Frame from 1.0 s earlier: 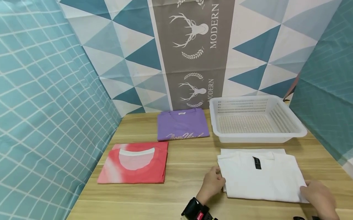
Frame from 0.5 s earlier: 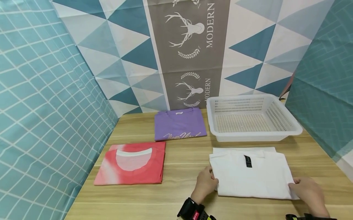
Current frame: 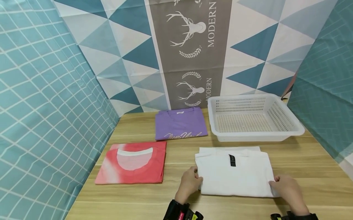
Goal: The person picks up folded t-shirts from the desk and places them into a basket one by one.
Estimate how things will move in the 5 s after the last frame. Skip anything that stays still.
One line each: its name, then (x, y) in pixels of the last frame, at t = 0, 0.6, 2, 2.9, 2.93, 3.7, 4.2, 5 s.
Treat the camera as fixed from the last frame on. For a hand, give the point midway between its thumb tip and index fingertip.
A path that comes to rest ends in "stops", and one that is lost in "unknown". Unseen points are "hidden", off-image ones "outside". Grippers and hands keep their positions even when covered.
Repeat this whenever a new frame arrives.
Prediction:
white folded t-shirt: (235, 172) (209, 171) (206, 171) (207, 171) (207, 170) (207, 172) (209, 171) (220, 165)
left hand: (197, 175) (174, 175) (172, 160) (173, 155) (173, 155) (178, 156) (177, 158) (185, 154)
right hand: (272, 187) (243, 183) (232, 159) (227, 158) (228, 157) (229, 157) (232, 159) (248, 154)

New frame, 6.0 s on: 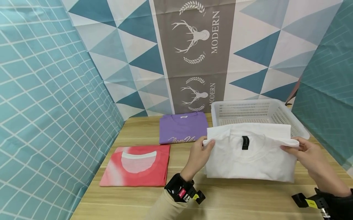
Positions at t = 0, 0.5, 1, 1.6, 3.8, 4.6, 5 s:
white folded t-shirt: (249, 152) (254, 147) (257, 139) (260, 132) (260, 110) (259, 119) (260, 122)
left hand: (211, 141) (215, 136) (217, 129) (220, 122) (225, 101) (226, 111) (228, 115)
right hand: (282, 144) (285, 136) (292, 130) (295, 122) (296, 100) (293, 112) (294, 117)

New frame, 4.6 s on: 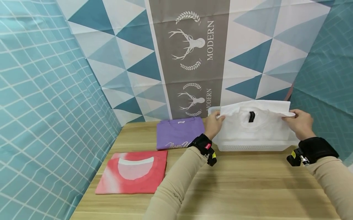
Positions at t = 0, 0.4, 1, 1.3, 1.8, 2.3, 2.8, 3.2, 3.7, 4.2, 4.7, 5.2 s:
white folded t-shirt: (254, 123) (255, 126) (255, 128) (254, 129) (253, 128) (253, 128) (251, 128) (246, 130) stops
left hand: (222, 115) (224, 119) (224, 126) (224, 126) (226, 126) (226, 125) (224, 126) (222, 126) (217, 125) (219, 128) (217, 130) (215, 135)
right hand: (286, 116) (287, 121) (286, 124) (286, 125) (283, 127) (282, 126) (278, 126) (271, 126) (269, 126) (277, 124) (273, 125) (257, 128)

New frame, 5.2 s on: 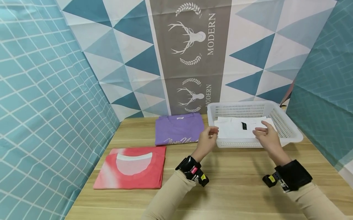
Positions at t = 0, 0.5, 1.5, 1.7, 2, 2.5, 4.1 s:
red and pink folded t-shirt: (132, 167) (132, 167) (132, 167) (132, 167) (132, 167) (134, 167) (146, 176)
left hand: (215, 132) (198, 140) (134, 162) (118, 174) (106, 187) (122, 186) (119, 199)
right hand: (258, 125) (223, 145) (171, 174) (165, 177) (158, 180) (154, 181) (166, 185)

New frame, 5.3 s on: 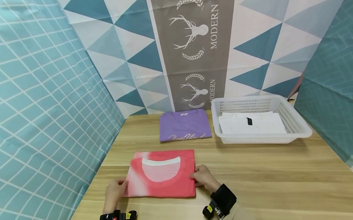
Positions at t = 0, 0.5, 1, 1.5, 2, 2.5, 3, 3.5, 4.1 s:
red and pink folded t-shirt: (162, 174) (172, 175) (173, 174) (182, 176) (206, 182) (211, 182) stops
left hand: (122, 184) (133, 181) (138, 172) (147, 173) (168, 179) (174, 176) (176, 174) stops
right hand: (187, 179) (199, 176) (199, 167) (209, 169) (234, 174) (238, 174) (236, 170) (234, 172) (236, 169)

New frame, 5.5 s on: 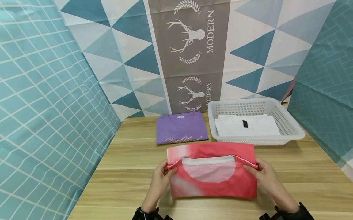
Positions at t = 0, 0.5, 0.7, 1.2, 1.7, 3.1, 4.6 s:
red and pink folded t-shirt: (212, 170) (216, 164) (217, 164) (221, 157) (229, 149) (251, 124) (262, 107)
left hand: (174, 168) (175, 162) (176, 160) (179, 154) (186, 144) (208, 119) (224, 101)
right hand: (243, 166) (247, 161) (248, 159) (254, 153) (265, 143) (289, 115) (299, 94)

